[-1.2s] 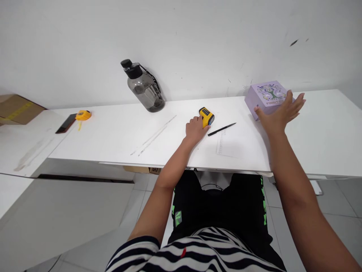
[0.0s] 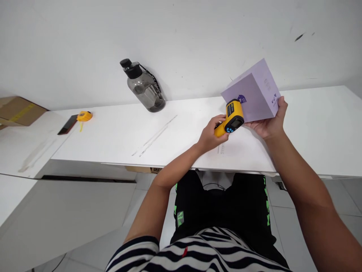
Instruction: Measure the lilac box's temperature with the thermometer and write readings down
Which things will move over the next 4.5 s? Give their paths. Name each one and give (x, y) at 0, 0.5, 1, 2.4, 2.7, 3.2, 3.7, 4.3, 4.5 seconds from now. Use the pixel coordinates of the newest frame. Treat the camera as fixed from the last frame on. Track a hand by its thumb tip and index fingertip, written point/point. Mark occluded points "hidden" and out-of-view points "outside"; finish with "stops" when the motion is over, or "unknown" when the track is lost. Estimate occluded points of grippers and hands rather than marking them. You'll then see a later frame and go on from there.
lilac box: (253, 92) (246, 96) (245, 96) (242, 99) stops
left hand: (228, 132)/(225, 118) (234, 138)/(229, 121) (233, 139)/(230, 123) (229, 137)/(227, 124) (229, 136)/(227, 124) (228, 135)/(225, 122) stops
right hand: (284, 93)/(258, 94) (276, 96)/(249, 97) (273, 97)/(247, 99) (270, 98)/(245, 99) stops

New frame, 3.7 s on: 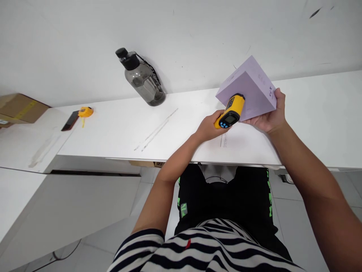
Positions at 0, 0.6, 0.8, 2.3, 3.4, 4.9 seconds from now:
lilac box: (248, 89) (248, 89) (248, 89) (247, 89) (268, 77) (266, 89)
yellow infrared thermometer: (232, 112) (232, 111) (232, 111) (232, 112) (224, 105) (210, 108)
left hand: (230, 127)/(228, 114) (230, 127)/(228, 114) (230, 127)/(228, 114) (230, 128)/(228, 115) (222, 121)/(219, 107) (213, 118)/(205, 111)
right hand: (278, 88)/(252, 90) (278, 87)/(253, 90) (278, 87)/(252, 89) (277, 88)/(252, 89) (303, 81)/(274, 81) (254, 106)/(275, 85)

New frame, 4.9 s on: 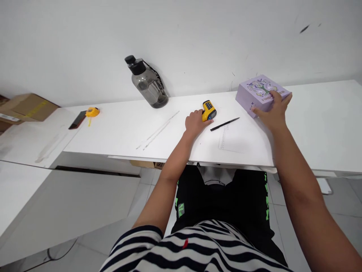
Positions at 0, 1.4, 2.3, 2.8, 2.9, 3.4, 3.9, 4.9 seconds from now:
black pen: (225, 124) (294, 69) (247, 129) (244, 122) stops
left hand: (212, 121)/(204, 114) (227, 137)/(225, 126) (213, 123)/(209, 111) (217, 125)/(210, 111) stops
right hand: (251, 110)/(270, 91) (281, 90)/(273, 93) (228, 119)/(228, 124) (226, 120)/(230, 128) stops

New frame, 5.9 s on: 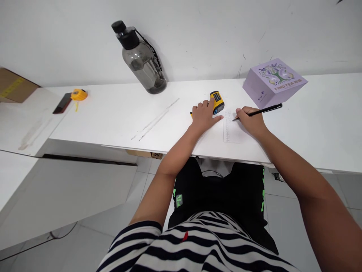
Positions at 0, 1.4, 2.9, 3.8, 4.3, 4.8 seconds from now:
lilac box: (274, 83) (273, 84) (258, 82) (256, 82) stops
yellow infrared thermometer: (215, 103) (213, 91) (237, 111) (234, 107) stops
black pen: (258, 112) (224, 111) stops
left hand: (221, 117)/(214, 100) (219, 102)/(209, 94) (231, 126)/(232, 110) (229, 123)/(231, 108) stops
right hand: (235, 109)/(237, 119) (265, 95)/(295, 73) (286, 84)/(253, 88) (287, 83)/(260, 83) (284, 83)/(261, 83) (284, 83)/(262, 84)

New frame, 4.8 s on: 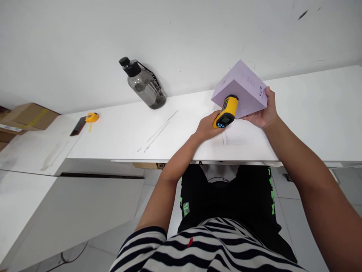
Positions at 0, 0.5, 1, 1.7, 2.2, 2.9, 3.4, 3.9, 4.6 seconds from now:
lilac box: (241, 90) (241, 90) (240, 90) (240, 90) (243, 86) (274, 86) stops
yellow infrared thermometer: (227, 112) (228, 113) (228, 113) (229, 113) (227, 112) (210, 103) (204, 107) stops
left hand: (225, 126)/(224, 114) (226, 127)/(224, 114) (227, 127)/(223, 116) (228, 127)/(224, 114) (227, 126)/(223, 114) (215, 117)/(206, 105) (210, 116)/(200, 110) stops
right hand: (266, 86)/(248, 88) (265, 87)/(245, 87) (264, 87)/(243, 88) (265, 87)/(246, 88) (266, 89)/(244, 86) (261, 94)/(278, 74) (260, 96)/(279, 79) (226, 119)/(222, 114) (229, 117)/(224, 117)

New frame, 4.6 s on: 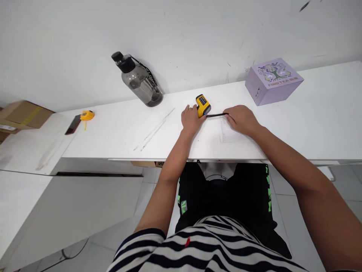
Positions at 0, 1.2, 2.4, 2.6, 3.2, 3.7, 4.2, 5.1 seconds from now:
black pen: (219, 115) (244, 111) (243, 110) (244, 109) (245, 110) (245, 109) (245, 109) (230, 119)
right hand: (226, 115)/(221, 115) (226, 114)/(227, 121) (224, 115)/(228, 121) (226, 115)/(228, 121) (225, 112)/(229, 120) (226, 113)/(229, 120) (228, 114)/(229, 121) (232, 114)/(228, 106)

